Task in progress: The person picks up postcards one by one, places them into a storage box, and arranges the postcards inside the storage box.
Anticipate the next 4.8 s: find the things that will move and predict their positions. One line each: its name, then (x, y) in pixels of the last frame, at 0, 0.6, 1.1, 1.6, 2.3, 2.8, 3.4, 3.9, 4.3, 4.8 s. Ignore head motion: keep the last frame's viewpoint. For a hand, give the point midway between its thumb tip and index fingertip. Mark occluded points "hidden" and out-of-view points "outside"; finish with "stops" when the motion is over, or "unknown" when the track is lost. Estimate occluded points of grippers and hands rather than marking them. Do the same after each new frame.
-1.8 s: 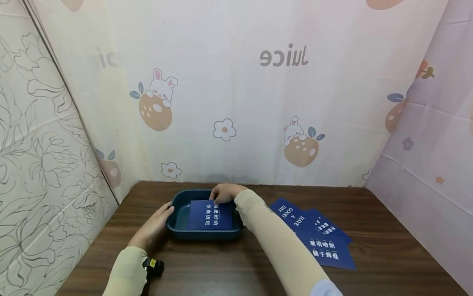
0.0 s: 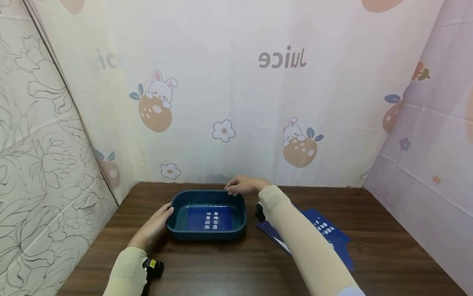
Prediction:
blue postcard reading 玻璃晴朗橘子辉煌: (341, 252) (341, 252) (341, 252) (341, 252) (341, 252) (324, 251) (325, 253) (323, 255) (323, 251) (313, 239)
right hand: (233, 190) (256, 193) (281, 203) (310, 221) (327, 239) (330, 244) (331, 243) (329, 235) (328, 232) (321, 225)

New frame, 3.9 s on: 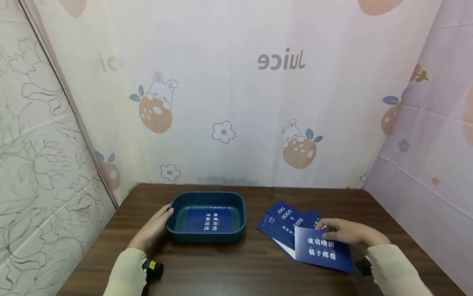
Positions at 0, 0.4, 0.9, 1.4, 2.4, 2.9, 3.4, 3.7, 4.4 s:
blue postcard reading 玻璃晴朗橘子辉煌: (321, 248) (321, 245) (312, 236) (297, 225) (259, 210) (234, 206) (216, 203) (209, 204) (208, 210)
right hand: (329, 236) (328, 232) (321, 226) (306, 216) (269, 199) (243, 194) (225, 191) (219, 193) (215, 200)

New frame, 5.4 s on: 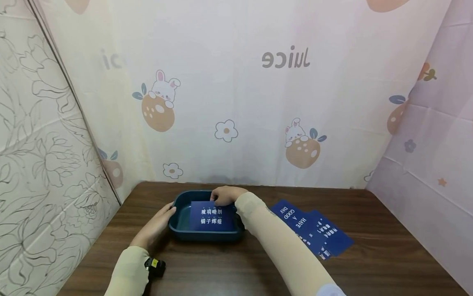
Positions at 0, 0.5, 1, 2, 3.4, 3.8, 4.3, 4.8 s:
right hand: (220, 205) (219, 204) (218, 203) (217, 205) (299, 207) (303, 209) (305, 212) (302, 213)

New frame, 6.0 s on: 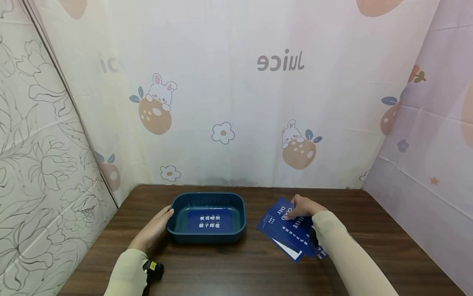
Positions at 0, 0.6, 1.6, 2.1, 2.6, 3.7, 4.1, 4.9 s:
blue HAVE A GOOD DAY postcard: (291, 218) (291, 217) (288, 213) (285, 208) (275, 202) (241, 201) (226, 201) (209, 203)
right hand: (297, 214) (297, 213) (299, 206) (296, 201) (287, 194) (252, 189) (235, 189) (217, 192)

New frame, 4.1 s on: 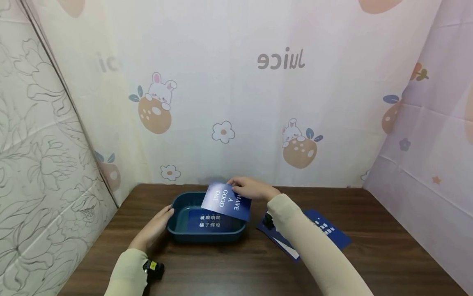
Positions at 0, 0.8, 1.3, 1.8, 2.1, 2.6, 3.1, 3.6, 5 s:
blue HAVE A GOOD DAY postcard: (226, 201) (210, 203) (209, 213) (210, 217) stops
right hand: (236, 188) (218, 192) (214, 202) (217, 207) (219, 209) (215, 207) (213, 209) (219, 206) (299, 216)

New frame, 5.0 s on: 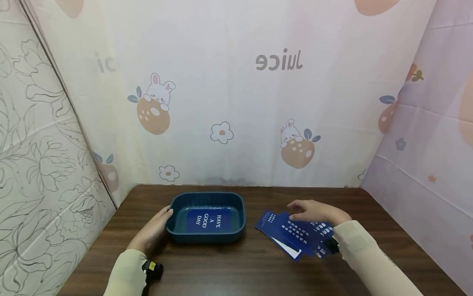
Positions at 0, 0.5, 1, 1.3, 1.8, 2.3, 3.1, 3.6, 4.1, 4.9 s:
blue postcard with three lines of small Chinese text: (294, 232) (294, 232) (297, 232) (298, 232) (299, 232) (299, 231) (295, 228) (292, 225) (290, 218) (276, 206)
right hand: (297, 216) (306, 223) (303, 226) (303, 227) (302, 228) (302, 227) (301, 218) (299, 215) (298, 207) (283, 194)

